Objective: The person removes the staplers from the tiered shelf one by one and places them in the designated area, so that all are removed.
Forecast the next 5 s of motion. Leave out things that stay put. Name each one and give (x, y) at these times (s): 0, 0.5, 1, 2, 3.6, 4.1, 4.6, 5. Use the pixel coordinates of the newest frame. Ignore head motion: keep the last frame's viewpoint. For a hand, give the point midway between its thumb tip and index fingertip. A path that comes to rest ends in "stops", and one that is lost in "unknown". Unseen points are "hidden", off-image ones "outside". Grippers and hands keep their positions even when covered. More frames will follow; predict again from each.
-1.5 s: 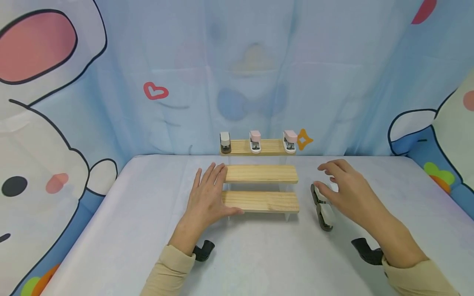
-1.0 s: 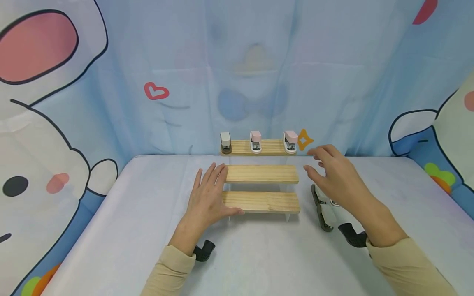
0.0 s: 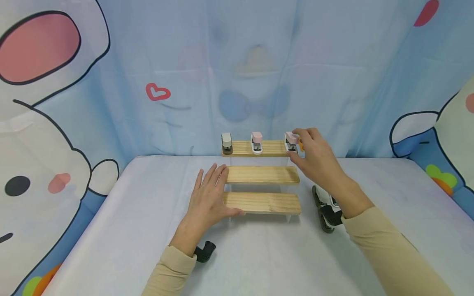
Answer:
pink and white mini stapler: (292, 142) (291, 142) (290, 144) (304, 147) (348, 186) (350, 199) (350, 210) (348, 216)
right hand: (302, 144) (297, 142) (298, 142) (309, 147) (349, 184) (351, 196) (351, 207) (349, 214)

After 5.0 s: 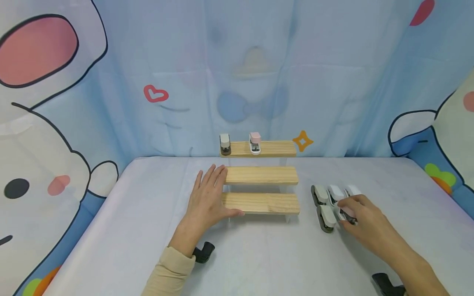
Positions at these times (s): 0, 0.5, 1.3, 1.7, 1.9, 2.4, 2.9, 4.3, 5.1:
right hand: (348, 213) (348, 215) (348, 213) (347, 198) (346, 189) (334, 175) (320, 165) (280, 145) (262, 142)

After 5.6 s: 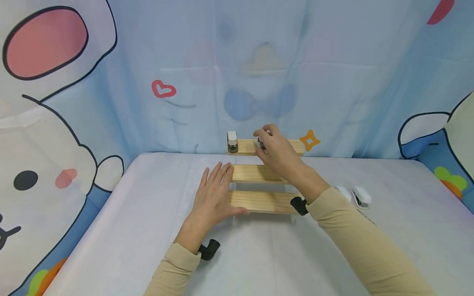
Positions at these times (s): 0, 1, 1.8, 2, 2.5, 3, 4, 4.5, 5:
pink and white mini stapler: (261, 142) (265, 143) (280, 146) (282, 146) (294, 149) (307, 153) (330, 168) (344, 179) (361, 187)
right hand: (267, 143) (275, 142) (287, 145) (290, 146) (300, 149) (313, 152) (335, 168) (347, 176) (363, 185)

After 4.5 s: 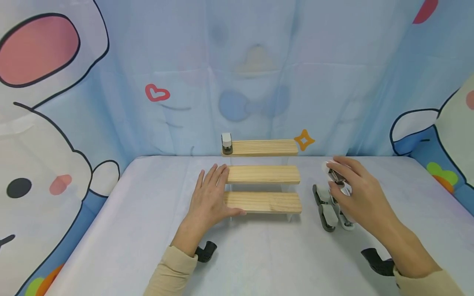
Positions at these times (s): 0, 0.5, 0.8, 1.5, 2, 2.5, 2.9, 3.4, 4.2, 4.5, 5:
pink and white mini stapler: (337, 177) (355, 185) (360, 190) (374, 204) (374, 213) (370, 215) stops
right hand: (339, 174) (355, 183) (361, 188) (373, 199) (371, 207) (370, 212) (371, 215) (370, 211) (367, 193) (357, 182) (335, 172)

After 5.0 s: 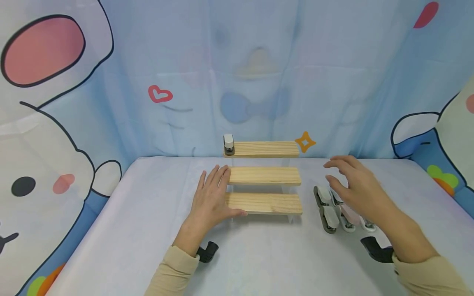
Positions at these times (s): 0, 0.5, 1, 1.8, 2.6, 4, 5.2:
olive and cream mini stapler: (229, 145) (229, 145) (229, 145) (229, 145) (229, 145) (231, 146) (239, 148)
right hand: (336, 173) (316, 163) (297, 157) (278, 153) (258, 149) (239, 148) (248, 147)

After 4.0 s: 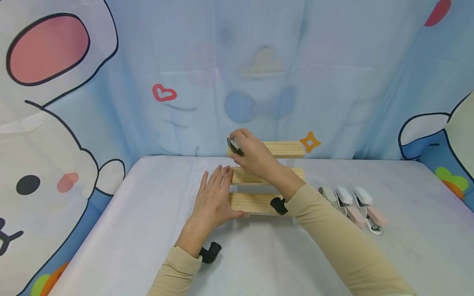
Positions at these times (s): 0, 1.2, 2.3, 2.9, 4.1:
olive and cream mini stapler: (236, 146) (243, 148) (275, 155) (292, 163) (332, 183)
right hand: (243, 148) (253, 147) (283, 155) (300, 163) (337, 183)

